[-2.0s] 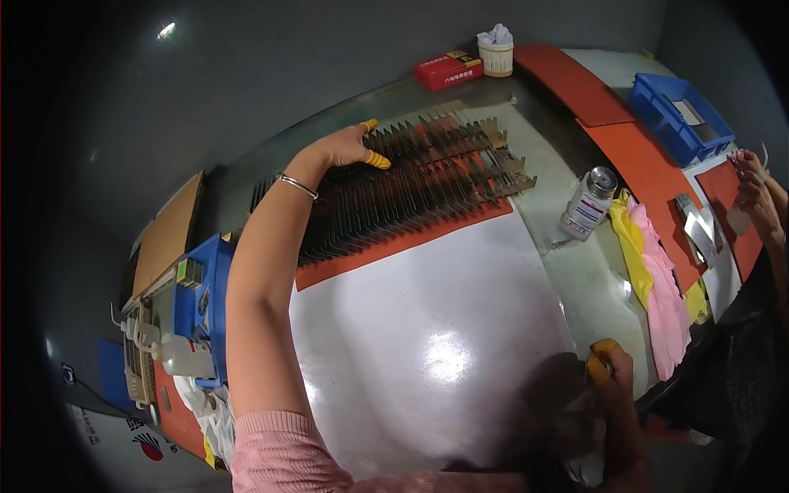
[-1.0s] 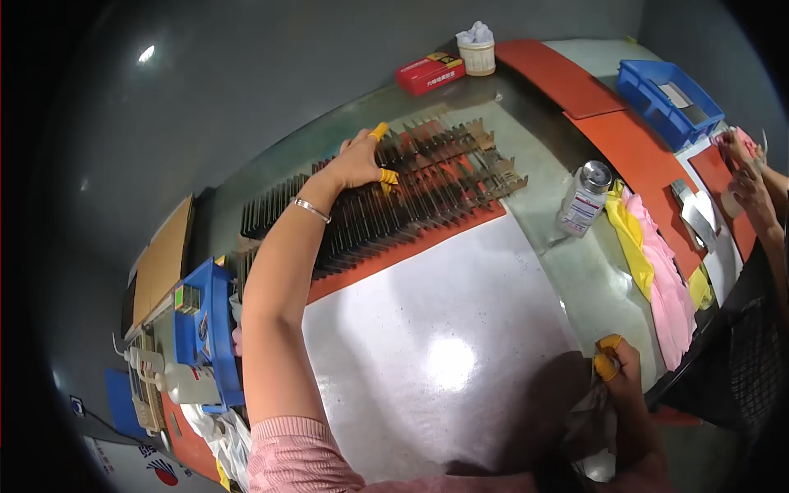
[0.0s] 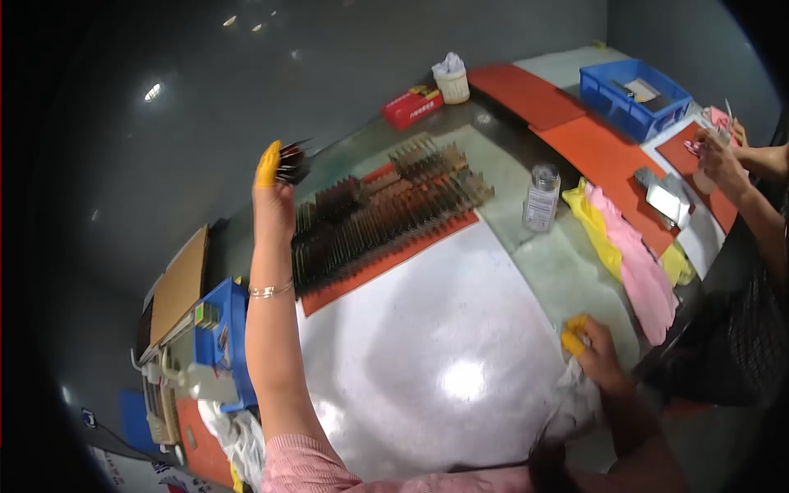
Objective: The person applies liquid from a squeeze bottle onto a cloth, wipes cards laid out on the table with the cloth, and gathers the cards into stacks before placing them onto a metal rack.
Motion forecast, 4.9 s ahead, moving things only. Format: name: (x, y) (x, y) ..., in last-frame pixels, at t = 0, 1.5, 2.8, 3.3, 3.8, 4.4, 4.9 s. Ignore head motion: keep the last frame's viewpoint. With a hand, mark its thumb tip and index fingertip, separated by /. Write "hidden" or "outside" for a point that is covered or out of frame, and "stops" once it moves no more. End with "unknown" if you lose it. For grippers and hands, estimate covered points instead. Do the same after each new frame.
white wiping cloth with green-stained pad: (573, 397) (575, 396) (219, 367) (219, 366) (425, 458) (640, 346) (618, 373)
left hand: (279, 162)/(285, 147) (345, 451)/(321, 404) (226, 386)/(203, 383) (226, 386)/(206, 384) (219, 380)/(204, 380) (358, 430)/(333, 409) (491, 455)/(480, 422)
right hand: (563, 337)/(567, 332) (575, 322)/(570, 317) (178, 352)/(174, 346) (173, 338)/(173, 341) (338, 381)/(335, 377) (634, 273)/(641, 268) (599, 315)/(605, 301)

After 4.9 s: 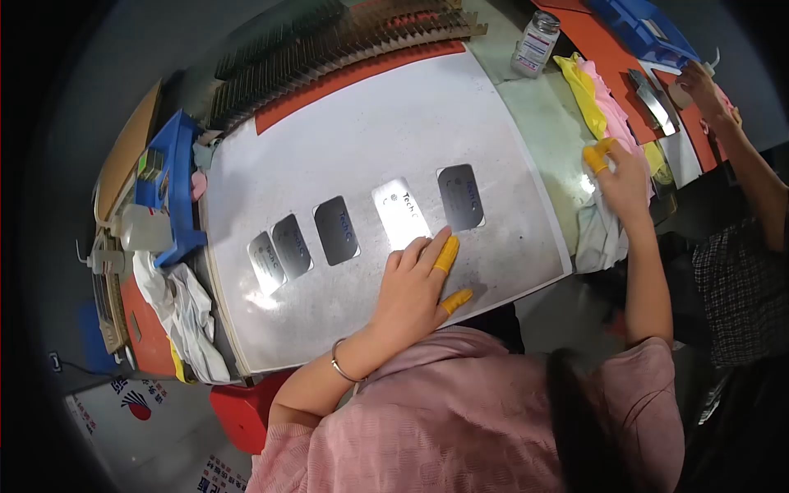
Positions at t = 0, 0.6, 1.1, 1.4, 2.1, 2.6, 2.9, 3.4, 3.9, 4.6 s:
white wiping cloth with green-stained pad: (600, 228) (504, 247) (515, 261) (523, 250) (551, 271) stops
left hand: (463, 295)/(452, 246) (467, 290)/(447, 262) (443, 308)/(433, 272) (420, 309)/(411, 266) stops
right hand: (588, 157)/(593, 149) (454, 172)/(460, 160) (462, 214)/(477, 207) (455, 219)/(473, 213) (466, 252)/(481, 241) stops

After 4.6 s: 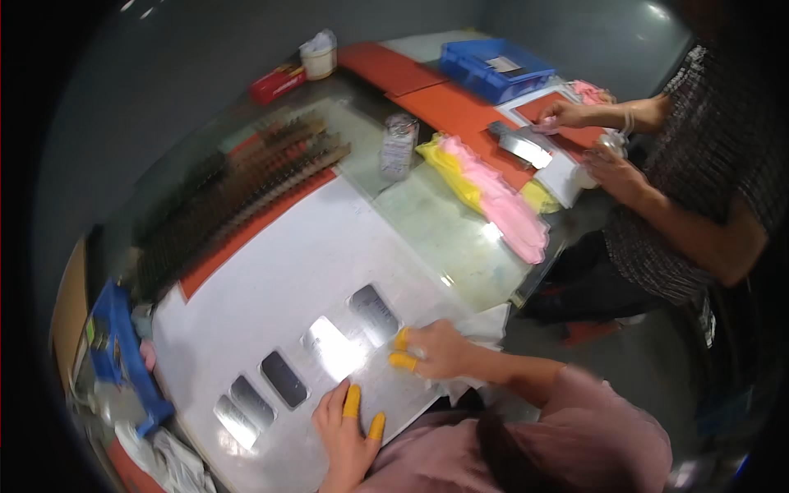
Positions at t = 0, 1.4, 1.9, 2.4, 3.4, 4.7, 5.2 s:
white wiping cloth with green-stained pad: (475, 343) (403, 397) (346, 404) (342, 426) (319, 442) (397, 455) (503, 341)
left hand: (379, 420)/(355, 392) (324, 445)/(294, 424) (328, 444)/(302, 432) (261, 453)/(231, 432) (249, 457)/(212, 438) (245, 461)/(211, 446) (402, 343)/(368, 280)
right hand: (396, 362)/(404, 349) (343, 396)/(352, 379) (272, 377)/(278, 363) (271, 416)/(275, 398) (254, 442)/(257, 424) (339, 465)/(341, 453) (487, 283)/(482, 284)

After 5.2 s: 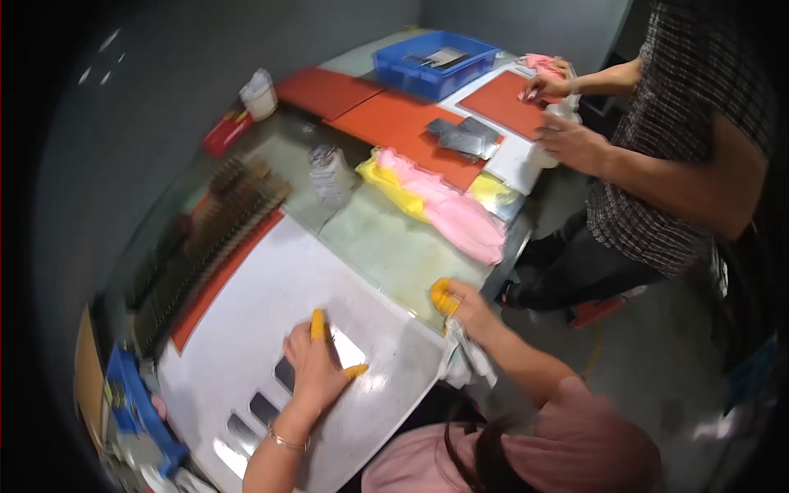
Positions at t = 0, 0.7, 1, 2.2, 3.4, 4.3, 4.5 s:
white wiping cloth with green-stained pad: (462, 355) (468, 347) (467, 351) (469, 320) (477, 328) (467, 324) (469, 323)
metal Tech C card: (345, 349) (338, 338) stops
metal Tech C card: (287, 373) (298, 383) (302, 387) (293, 375) stops
left hand: (362, 367)/(317, 313) (354, 372)/(321, 319) (328, 410)/(274, 364) (291, 434)/(244, 384) (276, 445)/(232, 404) (282, 442)/(235, 409) (281, 443)/(235, 410)
right hand: (435, 297)/(432, 298) (435, 299)/(430, 300) (432, 302)/(428, 302) (459, 263)/(452, 265) (447, 262)/(444, 262) (439, 262)/(438, 265) (439, 262)/(437, 265)

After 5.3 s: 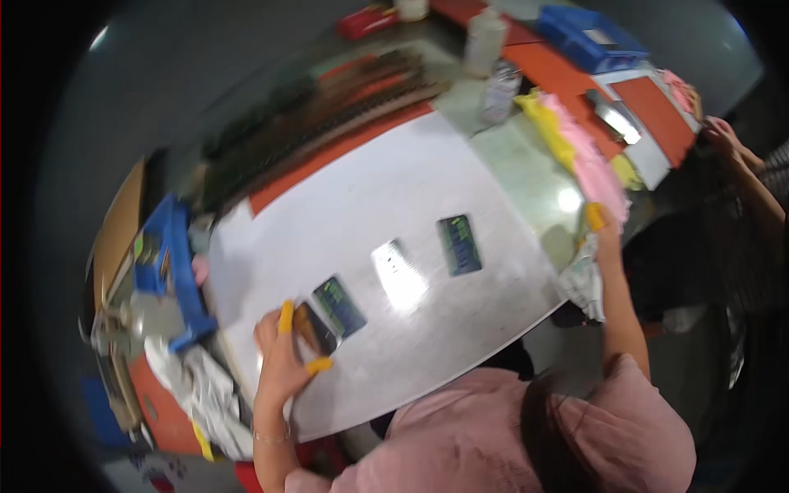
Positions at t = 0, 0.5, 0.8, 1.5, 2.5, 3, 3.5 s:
white wiping cloth with green-stained pad: (583, 277) (592, 267) (590, 273) (597, 266) hidden hidden (579, 274)
metal Tech C card: (265, 338) (265, 338) (265, 338) (277, 348) hidden hidden hidden
left hand: (328, 363)/(289, 304) (320, 365)/(286, 310) (324, 353)/(278, 299) (291, 375)/(257, 322) unknown

